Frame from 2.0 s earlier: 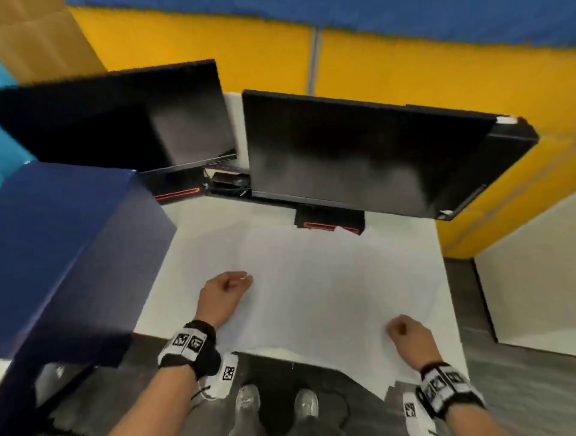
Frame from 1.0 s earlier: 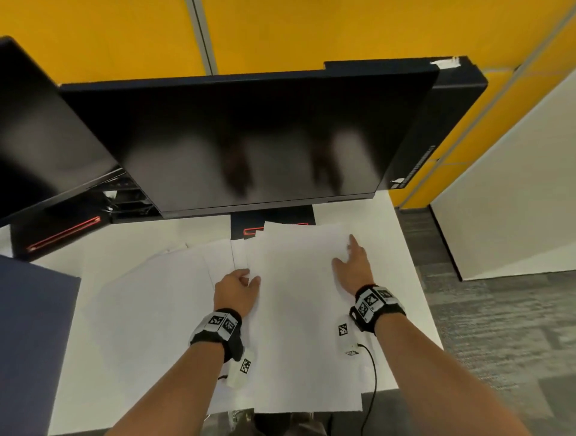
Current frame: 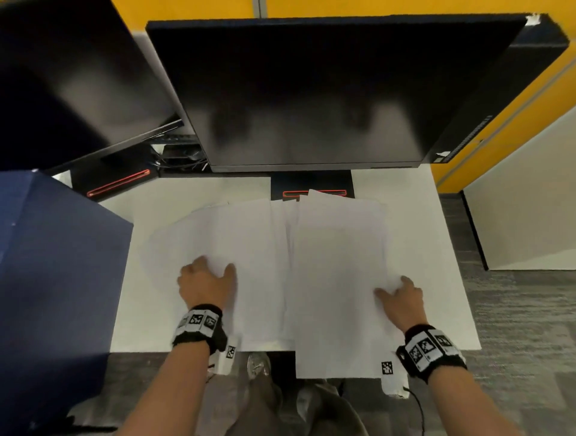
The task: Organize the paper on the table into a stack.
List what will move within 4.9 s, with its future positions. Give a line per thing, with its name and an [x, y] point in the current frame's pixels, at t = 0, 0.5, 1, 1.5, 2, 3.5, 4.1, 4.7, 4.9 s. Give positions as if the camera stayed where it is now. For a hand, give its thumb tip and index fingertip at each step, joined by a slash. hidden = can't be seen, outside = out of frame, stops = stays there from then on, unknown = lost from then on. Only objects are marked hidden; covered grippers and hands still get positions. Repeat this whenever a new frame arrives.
stack of white paper sheets: [292, 280] [293, 278] [297, 288] [284, 250] [315, 290] [249, 256] [297, 285] [276, 285] [269, 283]
left hand: [234, 266]/[207, 262] [241, 250]/[213, 258] [249, 257]/[239, 251] [254, 234]/[244, 221] [287, 278]/[276, 273] [212, 230]/[202, 224] [271, 253]/[254, 247] [210, 255]/[195, 259] [214, 241]/[212, 248]
right hand: [375, 289]/[404, 279] [352, 246]/[377, 232] [359, 276]/[382, 260] [337, 229]/[327, 223] [358, 286]/[391, 289] [303, 232]/[313, 221] [335, 245]/[357, 241] [335, 250]/[359, 249] [304, 227]/[320, 227]

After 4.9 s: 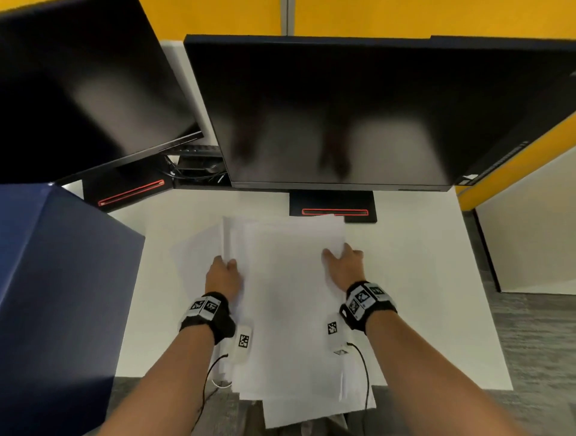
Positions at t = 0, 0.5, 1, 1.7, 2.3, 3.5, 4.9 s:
stack of white paper sheets: [288, 307] [283, 310] [279, 315] [268, 312] [264, 313] [264, 304] [325, 248]
left hand: [230, 259]/[227, 266] [240, 295]/[237, 303] [196, 284]/[174, 294] [195, 265]/[203, 280] [224, 292]/[219, 296] [240, 272]/[219, 284] [282, 257]/[273, 236]
right hand: [326, 249]/[340, 248] [318, 301]/[337, 282] [338, 275]/[357, 276] [303, 250]/[320, 253] [297, 303]/[314, 286] [274, 275]/[302, 260] [365, 258]/[376, 243]

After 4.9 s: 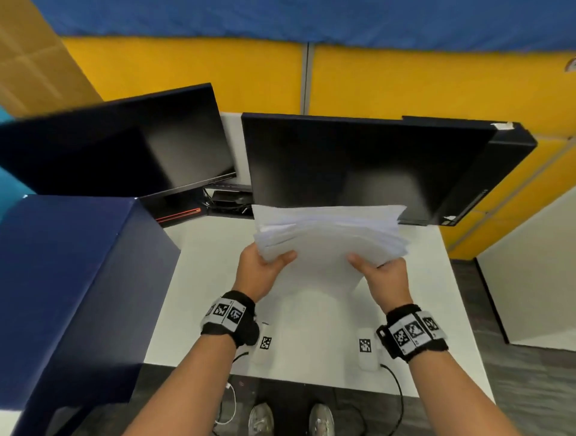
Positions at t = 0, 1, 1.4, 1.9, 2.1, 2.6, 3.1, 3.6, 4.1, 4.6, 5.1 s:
stack of white paper sheets: [322, 247] [322, 268] [322, 260] [322, 260] [322, 238] [331, 242] [327, 253] [327, 258] [317, 250] [300, 246] [321, 236]
left hand: [292, 253]/[286, 239] [300, 253]/[276, 226] [282, 219]/[273, 209] [300, 267]/[291, 248] [298, 241]/[289, 228] [300, 243]/[294, 226] [296, 250]/[291, 236] [291, 215]/[284, 210] [301, 236]/[276, 193] [258, 219]/[255, 207] [273, 256]/[269, 251]
right hand: [350, 255]/[358, 244] [348, 257]/[358, 240] [370, 223]/[371, 221] [343, 266]/[349, 249] [352, 238]/[362, 227] [360, 243]/[369, 231] [355, 257]/[364, 243] [370, 222]/[369, 226] [345, 247]/[349, 240] [367, 246]/[377, 243] [370, 255]/[373, 245]

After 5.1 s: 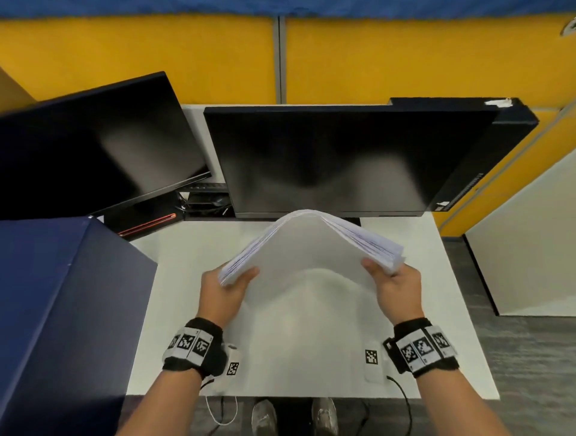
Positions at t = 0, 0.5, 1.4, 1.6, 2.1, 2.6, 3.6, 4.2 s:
stack of white paper sheets: [310, 245] [315, 273] [311, 277] [311, 276] [312, 264] [312, 274] [315, 273] [320, 280]
left hand: [258, 272]/[252, 266] [268, 280]/[262, 271] [260, 269]/[240, 257] [244, 256]/[244, 259] [262, 269]/[251, 264] [261, 281]/[253, 279] [264, 269]/[252, 240] [295, 289]/[282, 267]
right hand: [365, 262]/[368, 250] [360, 279]/[367, 274] [363, 272]/[376, 265] [378, 258]/[376, 266] [363, 268]/[370, 262] [363, 276]/[368, 268] [346, 268]/[355, 260] [332, 298]/[342, 273]

